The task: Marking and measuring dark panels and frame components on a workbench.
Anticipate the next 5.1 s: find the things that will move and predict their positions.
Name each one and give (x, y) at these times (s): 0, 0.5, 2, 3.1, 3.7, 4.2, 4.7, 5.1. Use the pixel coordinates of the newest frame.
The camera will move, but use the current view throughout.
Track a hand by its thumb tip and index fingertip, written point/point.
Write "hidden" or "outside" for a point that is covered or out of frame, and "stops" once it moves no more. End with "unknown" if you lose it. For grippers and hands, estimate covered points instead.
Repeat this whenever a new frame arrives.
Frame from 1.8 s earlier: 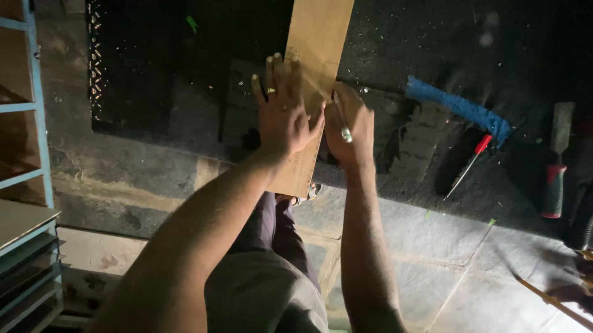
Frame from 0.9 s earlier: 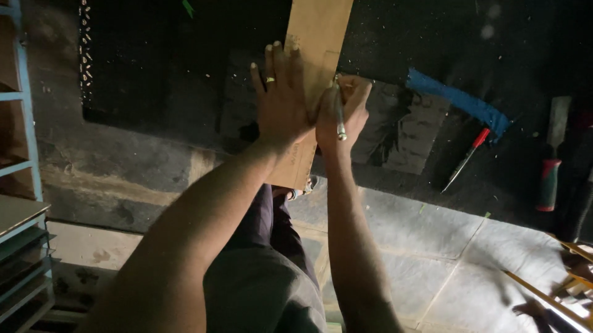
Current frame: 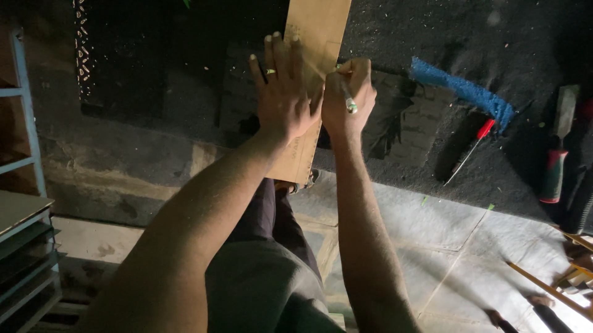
long wooden plank: (313, 51) (313, 51) (313, 17) outside stops
clear-handled glass cutter: (346, 93) (343, 107) (378, 199) (347, 222) (333, 209) (333, 197) (332, 199) (356, 215)
dark glass panel: (243, 91) (243, 91) (243, 91) (296, 117) (300, 145) (296, 154) (297, 149) (299, 154)
dark glass panel: (400, 118) (400, 118) (400, 118) (399, 139) (396, 149) (403, 145) (405, 142) (396, 115)
left hand: (323, 87)/(290, 40) (323, 87)/(289, 38) (327, 116)/(283, 39) (278, 159)/(287, 76) (297, 200)/(290, 125) (305, 217)/(292, 146) (305, 208)/(294, 140) (320, 200)/(285, 144)
right hand: (344, 79)/(345, 74) (336, 86)/(342, 89) (400, 215)/(392, 208) (344, 222)/(345, 207) (335, 221)/(330, 212) (330, 213)/(327, 199) (330, 216)/(328, 199) (337, 208)/(333, 214)

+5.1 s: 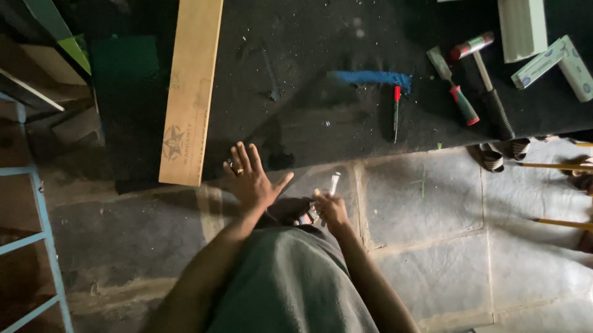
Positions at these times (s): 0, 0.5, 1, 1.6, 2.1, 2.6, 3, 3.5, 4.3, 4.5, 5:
clear-handled glass cutter: (333, 190) (343, 206) (341, 226) (311, 238) (336, 254) (329, 207) (330, 206) (326, 199) (328, 188) (332, 185) (332, 183)
dark glass panel: (267, 157) (288, 171) (308, 199) (288, 211) (311, 224) (306, 182) (311, 178) (300, 168) (299, 153) (299, 151) (297, 148)
dark glass panel: (317, 113) (263, 94) (293, 137) (285, 140) (285, 140) (285, 140) (285, 140) (285, 121) (294, 131) stops
left hand: (290, 173)/(250, 144) (317, 186)/(275, 165) (319, 134)/(318, 90) (322, 147)/(327, 101) (313, 143)/(316, 97) (305, 128)/(312, 101) (302, 118)/(309, 111) (273, 117)/(271, 104) (275, 135)/(274, 108) (274, 135)/(273, 108) (272, 128)/(258, 102)
right hand: (317, 191)/(317, 198) (328, 199)/(330, 206) (336, 223)/(330, 222) (303, 232)/(301, 235) (330, 249)/(327, 249) (328, 200)/(323, 202) (334, 197)/(330, 196) (321, 191)/(319, 190) (318, 178)/(316, 185) (320, 178)/(319, 181) (321, 178)/(320, 180)

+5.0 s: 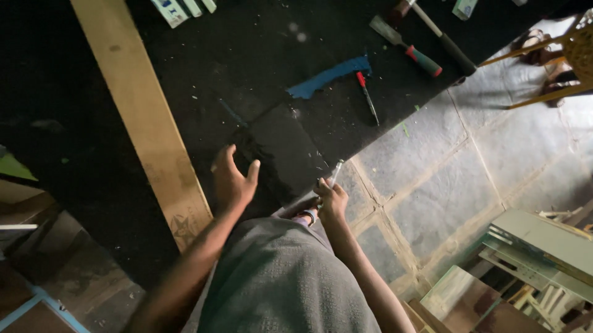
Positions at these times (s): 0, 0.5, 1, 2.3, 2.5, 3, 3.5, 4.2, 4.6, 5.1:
clear-handled glass cutter: (333, 179) (333, 183) (358, 182) (289, 119) (280, 127) (281, 134) (278, 137) (294, 111) (292, 112) (276, 127)
dark glass panel: (285, 162) (291, 166) (248, 147) (259, 159) (260, 164) (260, 160) (257, 158) (259, 153) (258, 153) (253, 157)
dark glass panel: (280, 150) (286, 157) (251, 150) (257, 156) (257, 161) (258, 156) (256, 153) (258, 148) (259, 149) (253, 152)
left hand: (257, 162)/(232, 145) (274, 183)/(262, 178) (223, 146)/(223, 138) (266, 188)/(216, 180) (271, 186)/(220, 178) (262, 189)/(220, 176) (258, 191)/(219, 175) (260, 189)/(220, 175) (258, 191)/(219, 175) (256, 191)/(216, 179)
right hand: (322, 180)/(321, 181) (323, 182)/(323, 185) (345, 186)/(345, 188) (285, 145)/(294, 119) (279, 150)/(287, 125) (281, 157)/(282, 133) (281, 157)/(279, 130) (291, 135)/(303, 127) (287, 134)/(304, 126) (279, 146)/(288, 139)

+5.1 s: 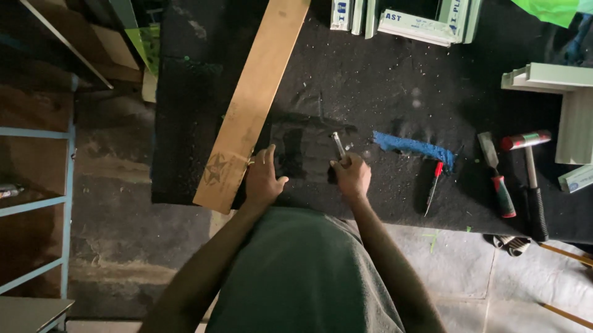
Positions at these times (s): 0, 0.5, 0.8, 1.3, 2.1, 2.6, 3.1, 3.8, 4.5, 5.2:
clear-handled glass cutter: (340, 149) (340, 148) (341, 148) (401, 164) (408, 171) stops
red-capped marker pen: (434, 188) (434, 188) (434, 188) (434, 188) (475, 154) (424, 135) (408, 99) (386, 86) (392, 82) (382, 138)
dark glass panel: (308, 154) (309, 154) (308, 153) (312, 156) (319, 149) (330, 144) stops
dark glass panel: (310, 151) (312, 151) (312, 150) (315, 154) (325, 146) (340, 131) stops
left hand: (287, 179)/(271, 145) (287, 179)/(274, 148) (288, 177)/(277, 147) (290, 175)/(273, 143) (323, 158)/(297, 130) (348, 130)/(328, 108) (343, 135)/(326, 113) (344, 136)/(325, 113) (345, 134)/(327, 112) (345, 136)/(330, 109)
right hand: (332, 164)/(342, 164) (332, 164)/(343, 163) (334, 162)/(345, 165) (397, 171)/(399, 173) (445, 184)/(440, 192) (381, 168)/(379, 162) (369, 133)/(372, 131) (363, 127)/(365, 126) (374, 141)/(373, 142) (354, 182)/(357, 180)

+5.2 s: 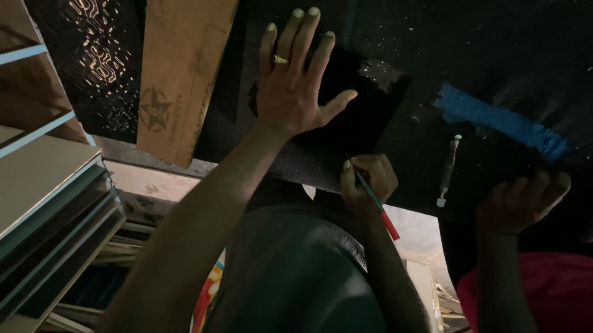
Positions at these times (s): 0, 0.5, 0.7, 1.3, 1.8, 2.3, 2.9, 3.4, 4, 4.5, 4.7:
long wooden plank: (183, 65) (183, 65) (183, 65) (183, 65) (183, 65) (183, 65) (183, 65) (183, 65) (183, 65) outside outside
clear-handled glass cutter: (448, 170) (448, 170) (448, 170) (448, 170) (474, 145) (481, 126) stops
red-capped marker pen: (374, 200) (375, 202) (372, 202) (444, 152) (513, 148) (439, 111) stops
dark glass panel: (324, 93) (324, 93) (324, 93) (324, 93) (324, 93) (324, 93) (315, 97) (302, 98) (475, 28) outside outside
left hand: (350, 93)/(330, 31) (351, 96)/(330, 34) (351, 97)/(330, 37) (355, 91)/(329, 30) (356, 93)/(330, 34) (354, 99)/(328, 27) (287, 130)/(238, 82) (268, 93)/(224, 72) (255, 96)/(197, 46) (200, 108)/(138, 49) (203, 112)/(133, 51)
right hand: (350, 162)/(354, 163) (348, 162)/(353, 164) (348, 164)/(354, 167) (408, 168)/(424, 187) (473, 165)/(482, 184) (558, 192)/(556, 172) (586, 184)/(580, 163) (588, 195)/(579, 185) (504, 123)/(504, 126) outside (503, 93)/(524, 90)

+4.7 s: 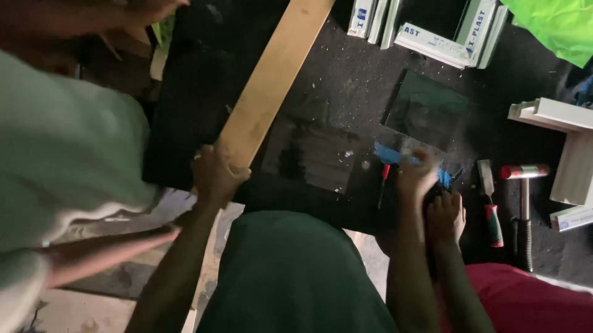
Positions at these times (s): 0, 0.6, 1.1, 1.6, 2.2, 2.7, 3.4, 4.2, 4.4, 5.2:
long wooden plank: (271, 81) (234, 80) (235, 65) (270, 95) (274, 108) (285, 92) (285, 95) stops
dark glass panel: (309, 153) (309, 153) (273, 111) (300, 111) stops
left hand: (247, 172)/(220, 137) (240, 178)/(204, 141) (247, 187)/(211, 157) (263, 174)/(237, 144) (268, 106)/(246, 79) (275, 114)/(259, 82) stops
right hand: (406, 153)/(414, 151) (294, 157)/(314, 130) (267, 135)/(275, 122) (256, 196)/(282, 180) (247, 196)/(263, 168) (244, 192)/(265, 167) stops

